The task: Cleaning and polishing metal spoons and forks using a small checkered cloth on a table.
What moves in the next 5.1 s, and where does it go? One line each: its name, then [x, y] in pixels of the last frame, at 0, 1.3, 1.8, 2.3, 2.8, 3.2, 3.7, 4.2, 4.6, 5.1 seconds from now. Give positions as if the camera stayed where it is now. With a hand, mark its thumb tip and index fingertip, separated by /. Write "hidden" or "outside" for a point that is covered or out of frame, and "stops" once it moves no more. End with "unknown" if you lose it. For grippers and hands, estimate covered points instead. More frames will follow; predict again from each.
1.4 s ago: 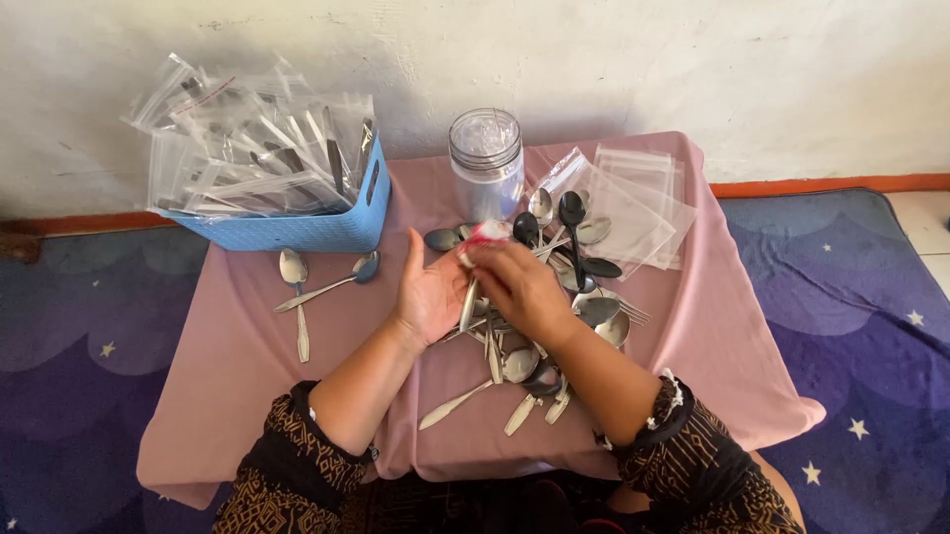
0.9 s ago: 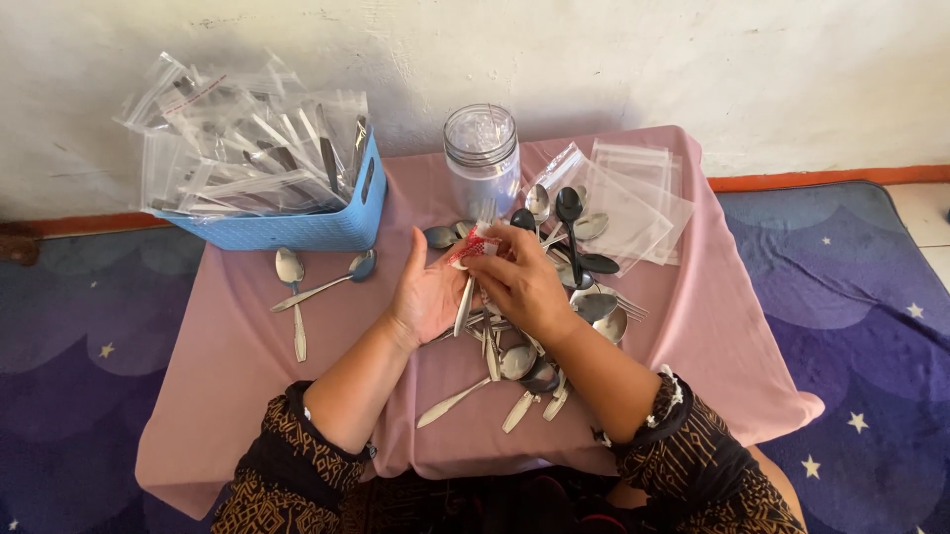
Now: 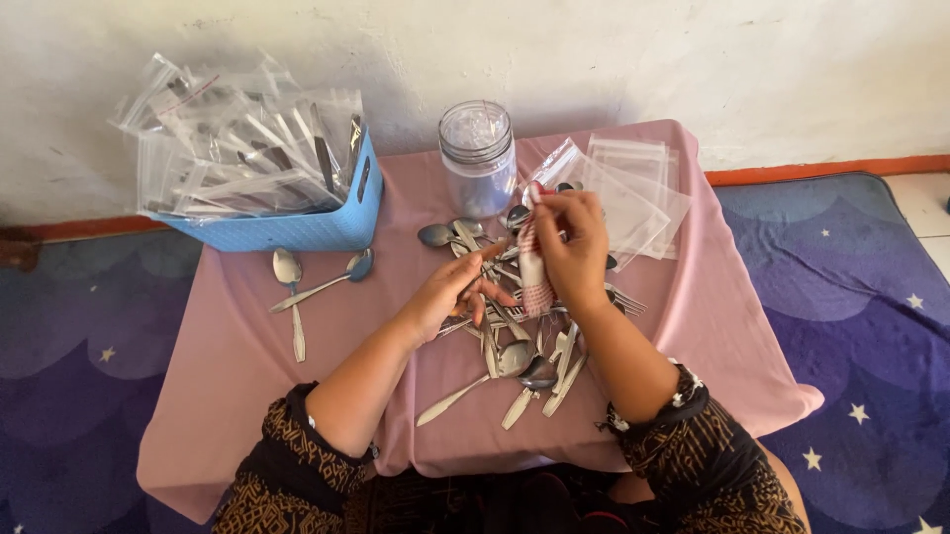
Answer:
red and white checkered cloth: [533, 264] [538, 276] [538, 326] [560, 347] [568, 297] [554, 268] [505, 255] [476, 239] [481, 238] [506, 275]
silver fork: [484, 279] [412, 244] [382, 242] [368, 268] stops
silver spoon: [478, 383] [478, 383] [478, 383] [478, 383] [502, 275] [496, 262] [484, 260] [479, 266] [480, 267] [479, 254]
left hand: [481, 255]/[505, 245] [414, 251]/[414, 240] [388, 259]/[378, 241] [440, 258]/[419, 278] [485, 273]/[467, 287] [498, 284]/[501, 263] [480, 264]/[496, 242] [475, 263]/[490, 249] [481, 265]/[493, 247] [472, 258]/[484, 237]
right hand: [541, 210]/[539, 202] [541, 217]/[536, 214] [483, 311]/[484, 309] [511, 358]/[514, 340] [526, 256]/[530, 250] [520, 237]/[526, 231] [492, 243]/[493, 231] [487, 251]/[475, 243] [488, 248]/[483, 247] [493, 245]/[492, 239]

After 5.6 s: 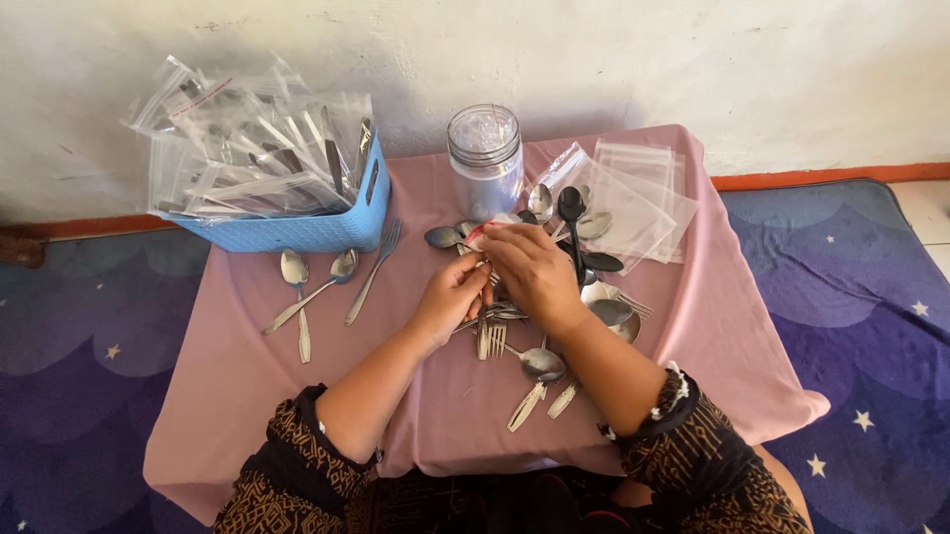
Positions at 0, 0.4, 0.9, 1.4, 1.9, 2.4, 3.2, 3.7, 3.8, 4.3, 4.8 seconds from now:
red and white checkered cloth: [488, 230] [561, 257] [532, 243] [508, 257] [496, 266] [496, 242] [491, 268] [496, 281] [493, 284] [502, 278] [538, 225]
silver spoon: [484, 263] [489, 267] [509, 267] [488, 239] [479, 249] [470, 247] [472, 245] [477, 249] [479, 252] [454, 231] [454, 241]
left hand: [487, 268]/[497, 253] [491, 276]/[502, 266] [505, 285]/[512, 274] [492, 264]/[493, 257] [466, 243]/[465, 225] [442, 233]/[440, 232] [441, 235]/[439, 232] [439, 232]/[437, 227] [448, 239]/[446, 235] [398, 219]/[441, 215] [454, 243]/[470, 236]
right hand: [487, 253]/[482, 246] [489, 255]/[477, 249] [549, 217]/[532, 236] [486, 260]/[489, 274] [480, 273]/[492, 297] [492, 255]/[508, 244] [490, 259]/[491, 265] [491, 274]/[500, 275] [487, 272]/[500, 278] [499, 253]/[509, 270] [541, 217]/[546, 210]

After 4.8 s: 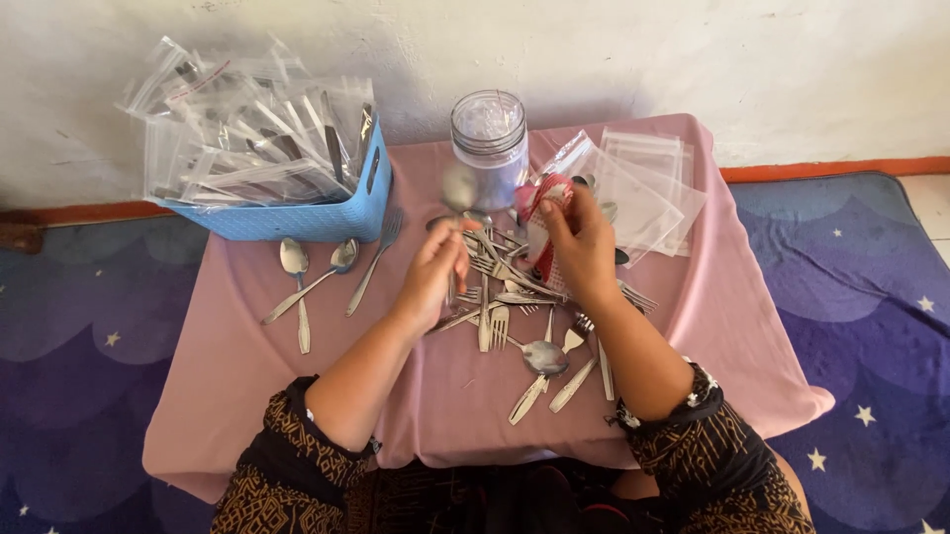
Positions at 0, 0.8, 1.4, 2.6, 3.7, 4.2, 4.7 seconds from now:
red and white checkered cloth: [542, 215] [509, 224] [510, 209] [510, 221] [529, 207] [530, 237] [527, 244]
silver spoon: [456, 231] [484, 253] [491, 249] [493, 255] [501, 260] [502, 254] [498, 249]
left hand: [456, 234]/[472, 226] [479, 256]/[494, 252] [487, 262]/[498, 244] [493, 262]/[506, 249] [496, 272]/[507, 263] [496, 267]/[504, 257] [492, 262]/[508, 258]
right hand: [544, 207]/[550, 200] [488, 251]/[482, 245] [502, 233]/[497, 216] [509, 233]/[509, 228] [521, 218]/[523, 221] [525, 224]/[528, 204] [518, 220]/[519, 254]

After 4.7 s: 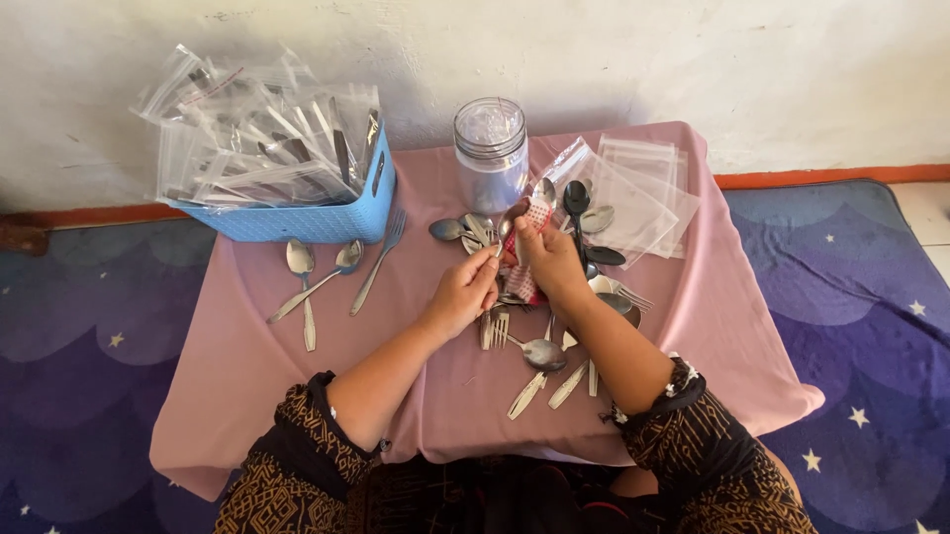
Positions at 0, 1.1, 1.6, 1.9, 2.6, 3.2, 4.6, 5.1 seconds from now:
red and white checkered cloth: [527, 245] [537, 230] [529, 200] [497, 228] [491, 253] [487, 279] [540, 221] [538, 224]
silver spoon: [499, 249] [504, 259] [504, 258] [493, 244] [480, 240] [458, 243] [516, 243] [514, 244]
left hand: [493, 262]/[508, 258] [509, 276]/[520, 284] [507, 274]/[519, 277] [488, 256]/[505, 271] [475, 242]/[466, 243] [442, 214]/[458, 246] [495, 268]/[505, 272] [495, 269]/[504, 275]
right hand: [518, 222]/[519, 255] [524, 206]/[544, 201] [525, 226]/[526, 211] [487, 256]/[480, 248] [494, 256]/[493, 263] [493, 270]/[498, 277] [533, 210]/[530, 223] [531, 217]/[534, 223]

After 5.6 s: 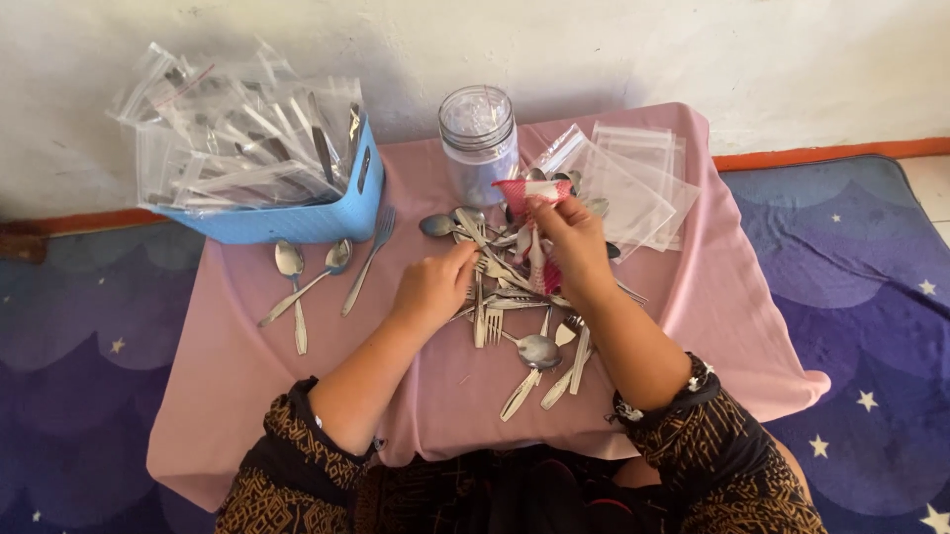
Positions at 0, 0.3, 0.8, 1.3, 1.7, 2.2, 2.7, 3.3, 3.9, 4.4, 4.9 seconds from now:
red and white checkered cloth: [534, 215] [523, 217] [500, 229] [502, 229] [532, 235] [499, 257] [516, 211] [487, 223] [504, 222] [506, 236] [511, 246]
silver spoon: [514, 233] [511, 231] [518, 211] [517, 219] [490, 220] [441, 221] [464, 241] [470, 248] [486, 252] [482, 249] [486, 243]
left hand: [471, 261]/[475, 255] [489, 255]/[489, 242] [481, 256]/[479, 261] [482, 257]/[478, 261] [439, 227]/[440, 220] [434, 221]/[448, 214] [462, 243]/[474, 243] [470, 248]/[484, 246] [484, 263]/[492, 266] [479, 260]/[479, 251] [477, 259]/[488, 267]
right hand: [522, 201]/[522, 201] [538, 196]/[531, 200] [499, 219]/[498, 225] [504, 209]/[508, 215] [527, 202]/[532, 195] [487, 244]/[487, 225] [513, 221]/[519, 228] [476, 250]/[480, 242] [502, 227]/[502, 223] [499, 217]/[495, 238] [493, 229]/[501, 229]

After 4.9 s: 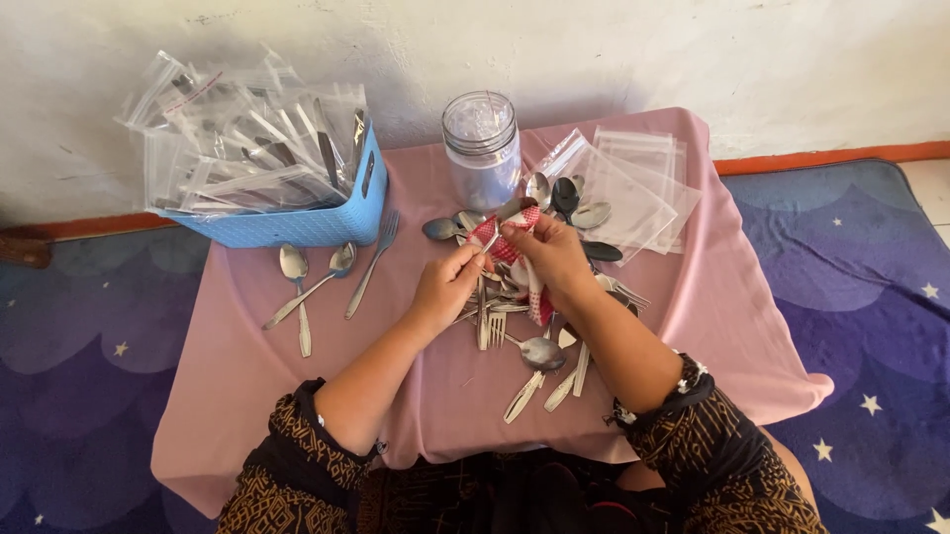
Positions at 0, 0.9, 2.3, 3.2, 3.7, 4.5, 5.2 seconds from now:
red and white checkered cloth: [514, 248] [550, 270] [500, 241] [523, 232] [522, 234] [514, 269] [509, 255]
silver spoon: [488, 245] [490, 253] [491, 220] [397, 260] [378, 273] [366, 294] [366, 294]
silver fork: hidden hidden hidden hidden hidden [492, 263] [491, 236]
left hand: [480, 260]/[491, 269] [468, 269]/[469, 274] [467, 245]/[463, 255] [410, 226]/[402, 220] [381, 255]/[380, 247] [485, 266]/[488, 254] [491, 266]/[497, 251]
right hand: [496, 230]/[503, 231] [527, 240]/[529, 236] [504, 225]/[491, 241] [527, 216]/[526, 233] [521, 225]/[530, 234] [513, 280]/[526, 267] [485, 241]/[493, 241]

